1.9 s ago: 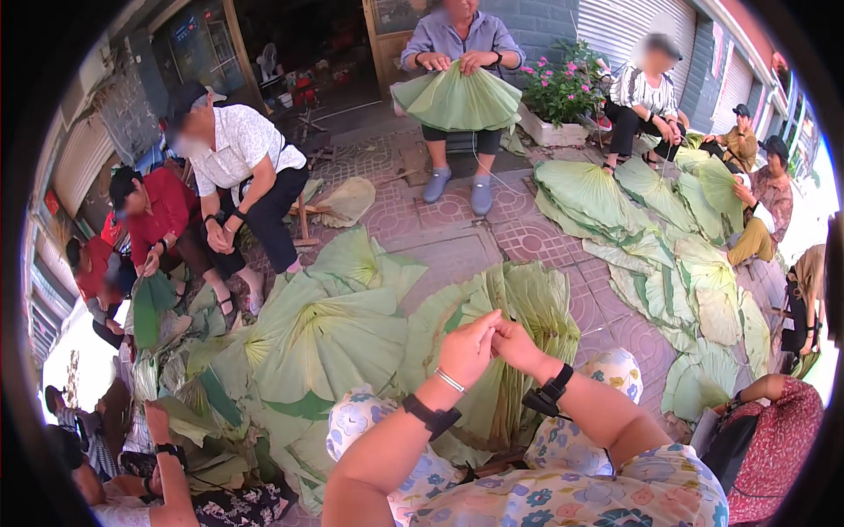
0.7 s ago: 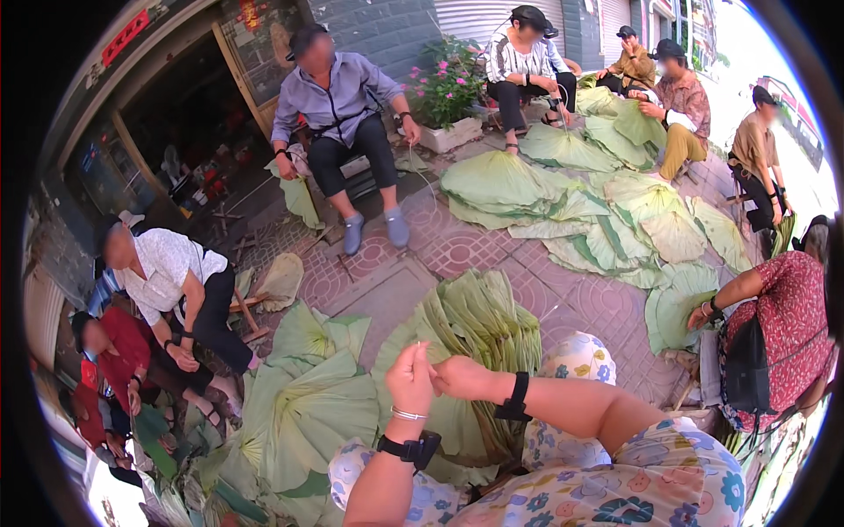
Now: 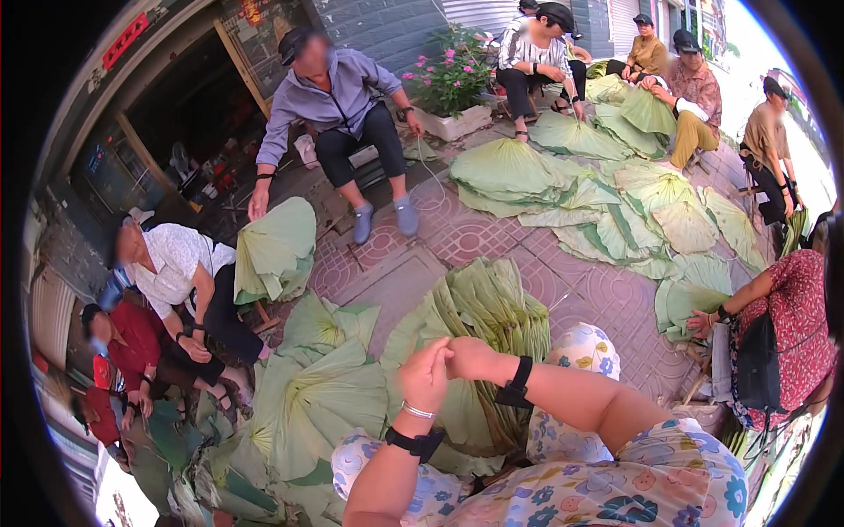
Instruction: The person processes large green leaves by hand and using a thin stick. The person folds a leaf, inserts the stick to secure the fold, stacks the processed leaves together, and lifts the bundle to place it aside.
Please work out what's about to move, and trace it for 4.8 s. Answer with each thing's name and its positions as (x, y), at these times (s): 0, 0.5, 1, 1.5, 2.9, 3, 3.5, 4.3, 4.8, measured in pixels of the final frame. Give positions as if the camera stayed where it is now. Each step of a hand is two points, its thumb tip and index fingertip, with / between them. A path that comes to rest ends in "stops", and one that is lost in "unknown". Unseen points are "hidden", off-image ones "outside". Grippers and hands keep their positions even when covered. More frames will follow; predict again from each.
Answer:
thin white stick with string: hidden hidden (417, 380) (416, 381) (417, 394) (420, 392) (404, 403) (401, 346) (398, 348)
large green lotus leaf: hidden hidden hidden (367, 417) (378, 412) (381, 410) (360, 420) (360, 324) (386, 347)
left hand: (438, 350)/(442, 340) (445, 348)/(448, 337) (330, 345)/(335, 334) (334, 425)/(327, 422) (331, 419)/(323, 416) (338, 417)/(328, 415) (333, 426)/(327, 422) (316, 346)/(312, 332) (376, 356)/(373, 344)
right hand: (448, 371)/(444, 359) (469, 387)/(462, 380) (444, 389)/(449, 387) (442, 395)/(443, 391) (443, 404)/(443, 400) (446, 404)/(446, 399) (431, 399)/(428, 396) (428, 353)/(421, 349) (425, 354)/(423, 348)

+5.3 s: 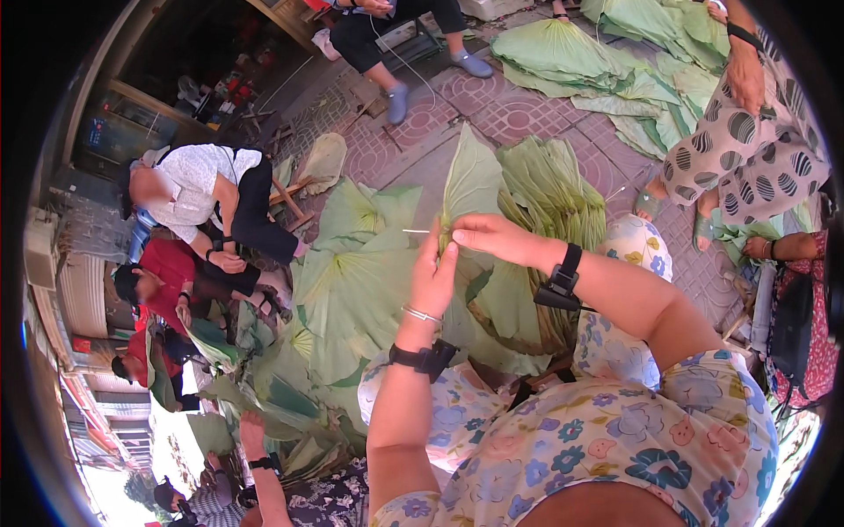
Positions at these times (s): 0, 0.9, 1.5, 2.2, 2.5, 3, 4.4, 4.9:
thin white stick with string: (419, 232) (413, 231) (420, 226) (477, 175) (461, 186) (473, 195) (427, 250) (433, 250)
large green lotus leaf: (468, 211) (485, 281) (489, 291) (518, 323) stops
pale green lotus leaf: hidden (345, 350) (345, 350) (345, 350) (341, 359) (376, 341) (406, 203) (431, 209)
left hand: (454, 244)/(439, 219) (443, 235)/(425, 215) (453, 227)/(442, 209) (327, 212)/(300, 193) (359, 335)/(352, 335) (393, 375)/(387, 379) (384, 251)/(383, 238) (409, 252)/(407, 236)
right hand: (455, 232)/(453, 242) (506, 239)/(501, 234) (506, 247)/(498, 243) (497, 199)/(491, 205) (493, 208)/(487, 213) (496, 217)/(493, 222) (460, 259)/(458, 256) (447, 253)/(446, 250)

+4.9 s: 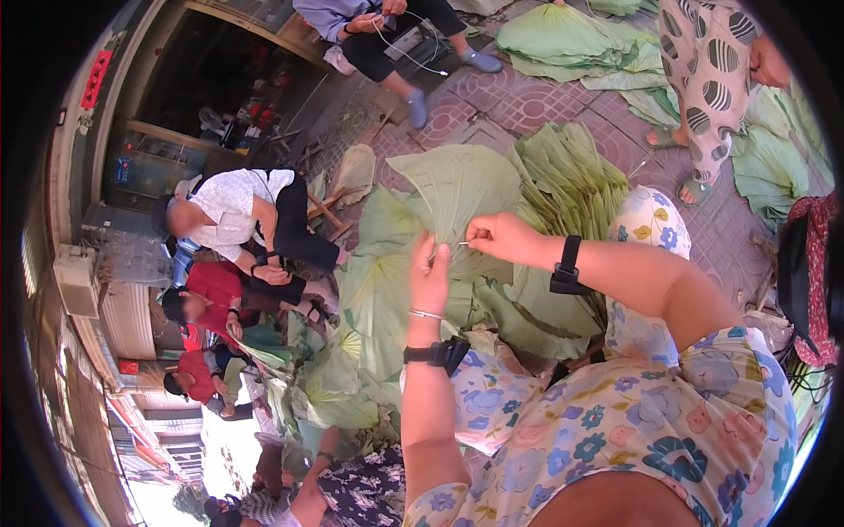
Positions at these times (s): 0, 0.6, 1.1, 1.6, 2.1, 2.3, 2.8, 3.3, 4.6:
thin white stick with string: (462, 242) (457, 241) (457, 236) (448, 243) (469, 211) (468, 207) (493, 193) (505, 216) (494, 241)
pale green lotus leaf: (455, 204) (464, 215) (460, 226) (525, 270) (536, 264) stops
large green lotus leaf: hidden hidden hidden hidden (428, 397) (428, 397) (428, 397) (428, 397) (406, 371)
left hand: (440, 246)/(436, 232) (411, 251)/(394, 229) (470, 244)/(467, 237) (455, 245)/(456, 248) (469, 223)/(469, 227) (469, 215)/(469, 216) (386, 225)/(390, 218) (412, 322)/(415, 321) (428, 341)/(402, 345)
right hand: (475, 244)/(474, 241) (481, 228)/(483, 231) (484, 232)/(480, 237) (533, 236)/(530, 229) (496, 238)/(482, 237) (492, 220)/(482, 222) (515, 206)/(509, 213) (524, 224)/(522, 231) (511, 249)/(510, 255)

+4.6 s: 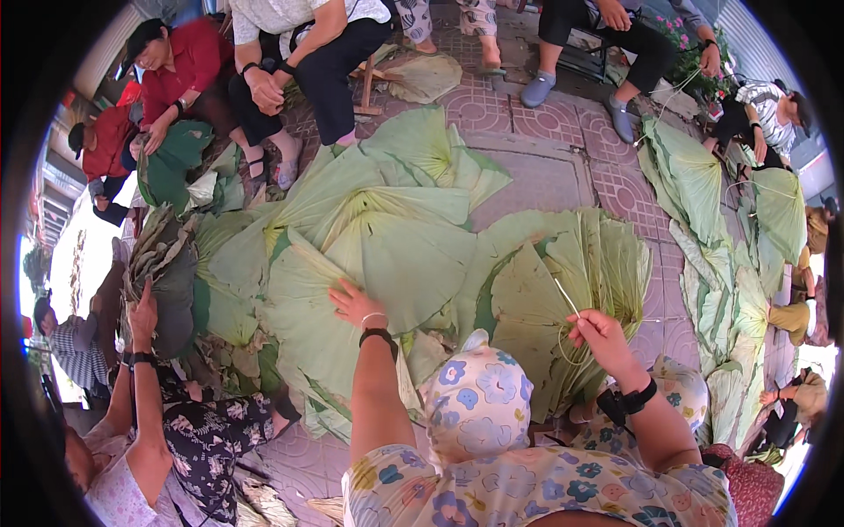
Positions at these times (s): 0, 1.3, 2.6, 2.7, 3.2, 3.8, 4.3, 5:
thin white stick with string: (567, 298) (579, 262) (569, 289) (566, 294) (569, 281) (619, 267) (602, 277) (582, 303)
large green lotus leaf: (316, 310) (549, 254) (522, 319) (521, 322) (512, 322) stops
broad veined lotus leaf: (402, 250) (402, 250) (402, 250) (402, 250) (402, 250) (402, 250) (402, 250) (386, 253)
left hand: (366, 300)/(337, 284) (546, 236)/(551, 218) (581, 299)/(572, 284) (577, 301)/(569, 288) (586, 291)/(580, 283) (582, 190)/(571, 167) (333, 312)/(333, 307) (331, 268)/(300, 241)
right hand: (580, 322)/(569, 322) (589, 293)/(583, 286) (561, 318)/(564, 305) (557, 324)/(557, 308) (562, 320)/(564, 297) (619, 299)/(611, 296) (613, 308)/(604, 305) (593, 319)/(588, 322)

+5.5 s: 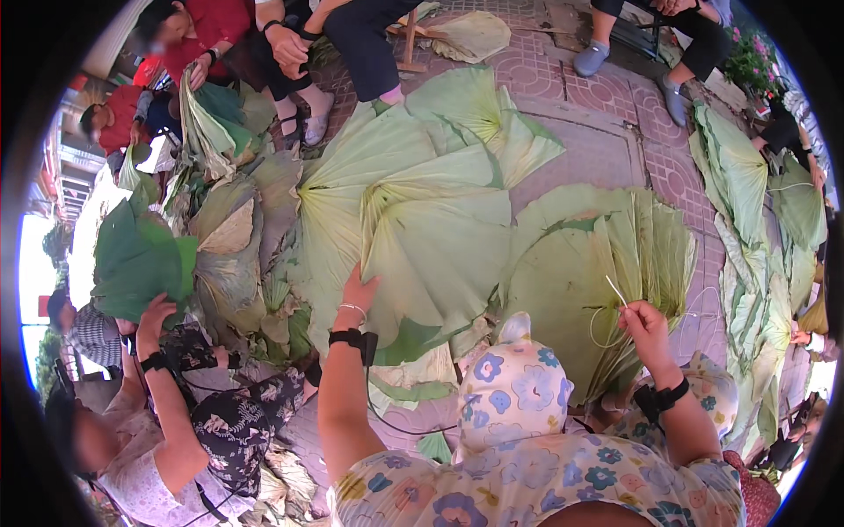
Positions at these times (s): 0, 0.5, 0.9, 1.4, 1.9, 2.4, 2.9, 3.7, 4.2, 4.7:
thin white stick with string: (616, 291) (619, 288) (613, 290) (625, 289) (658, 295) (649, 289) (640, 272) (638, 266) (650, 280) (659, 268)
broad veined lotus leaf: (429, 250) (418, 328) (427, 311) (488, 253) (672, 269) (697, 259) (711, 292) (706, 311) (628, 349) (590, 318)
left hand: (384, 277)/(366, 260) (380, 339)/(351, 324) (390, 300)/(370, 297) (366, 198)/(353, 192) (541, 148)/(529, 143) (573, 201)/(568, 198) (632, 226)/(629, 226) (660, 314)/(653, 276) (655, 290)/(646, 269) (664, 270)/(655, 256)
right hand: (632, 312)/(626, 313) (632, 311)/(627, 311) (631, 313)/(626, 312) (638, 316)/(633, 311) (659, 322)/(656, 315) (650, 317)/(647, 311) (647, 303)/(644, 291) (651, 314)/(644, 285) (653, 295)/(645, 286) (614, 317)/(624, 298)

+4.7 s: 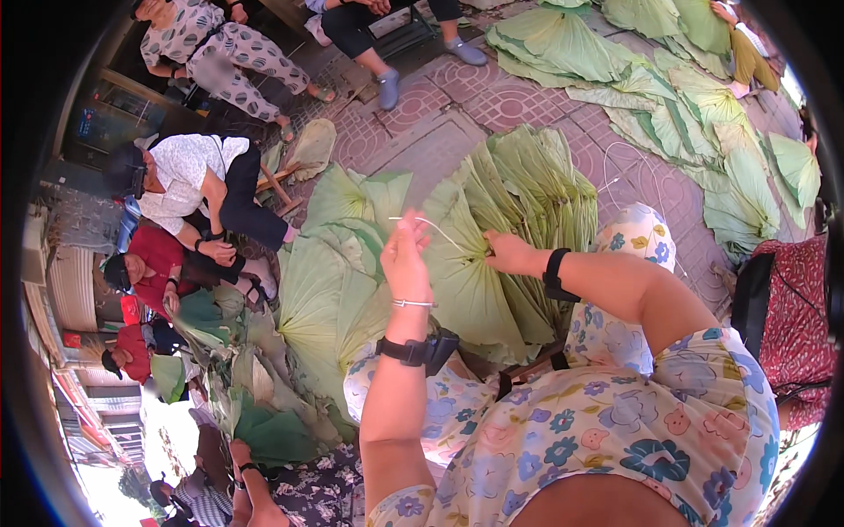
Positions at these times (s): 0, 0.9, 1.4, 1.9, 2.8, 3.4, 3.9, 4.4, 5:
thin white stick with string: (413, 219) (422, 226) (439, 229) (461, 240) (442, 248) (428, 260) (430, 278) (439, 273) (410, 286)
yellowish green lotus leaf: (371, 401) (371, 401) (371, 401) (406, 350) (361, 342) (365, 262) (441, 272) (463, 276) (470, 308)
left hand: (401, 221)/(415, 212) (376, 228)/(389, 220) (276, 346)/(277, 335) (388, 377)/(385, 375) (313, 325)/(310, 328) (320, 255)/(317, 258) (393, 270)/(392, 265) (423, 274)/(425, 256) (432, 285)/(431, 267)
right hand: (487, 259)/(489, 240) (453, 240)/(448, 240) (469, 248)/(468, 250) (485, 254)/(486, 260) (471, 265)/(473, 268) (461, 269)/(457, 265) (457, 279)/(454, 276) (452, 275)/(448, 272) (451, 292)/(448, 284)

